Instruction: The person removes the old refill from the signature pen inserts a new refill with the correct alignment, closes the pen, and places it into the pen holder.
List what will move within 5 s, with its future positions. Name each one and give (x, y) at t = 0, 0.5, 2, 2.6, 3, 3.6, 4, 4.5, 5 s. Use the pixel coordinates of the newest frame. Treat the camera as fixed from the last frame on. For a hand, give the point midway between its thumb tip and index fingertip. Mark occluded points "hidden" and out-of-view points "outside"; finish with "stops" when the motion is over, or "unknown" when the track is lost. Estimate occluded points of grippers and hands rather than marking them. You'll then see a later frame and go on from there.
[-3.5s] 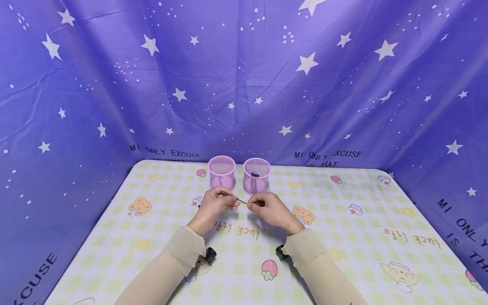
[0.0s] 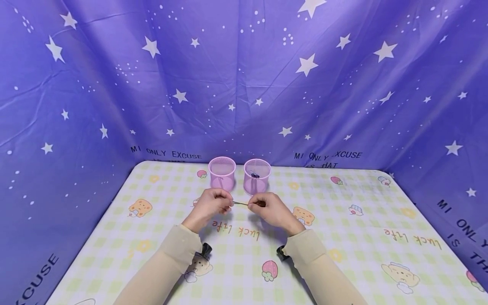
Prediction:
left hand: (238, 203) (239, 207) (244, 211) (245, 213) (246, 214) (247, 215) (246, 215) (244, 213) (243, 214)
right hand: (255, 208) (255, 209) (253, 212) stops

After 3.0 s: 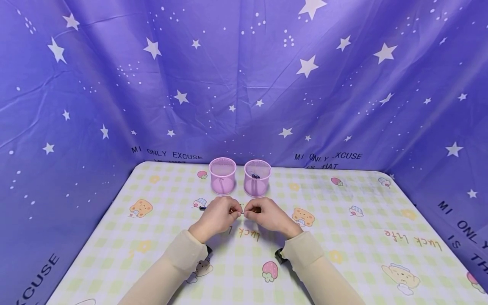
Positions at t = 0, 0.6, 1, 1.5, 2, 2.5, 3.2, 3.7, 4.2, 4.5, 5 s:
left hand: (247, 215) (247, 216) (247, 215) (244, 214) (243, 215) (243, 215) (241, 213) (239, 212) (238, 211) (235, 210) (226, 207)

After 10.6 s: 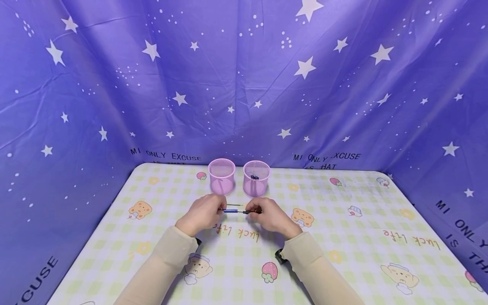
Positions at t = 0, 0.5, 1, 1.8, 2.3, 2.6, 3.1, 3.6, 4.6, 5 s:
left hand: (228, 213) (231, 213) (232, 214) (233, 214) (234, 214) (234, 214) (233, 214) (236, 214) (240, 216) (240, 215)

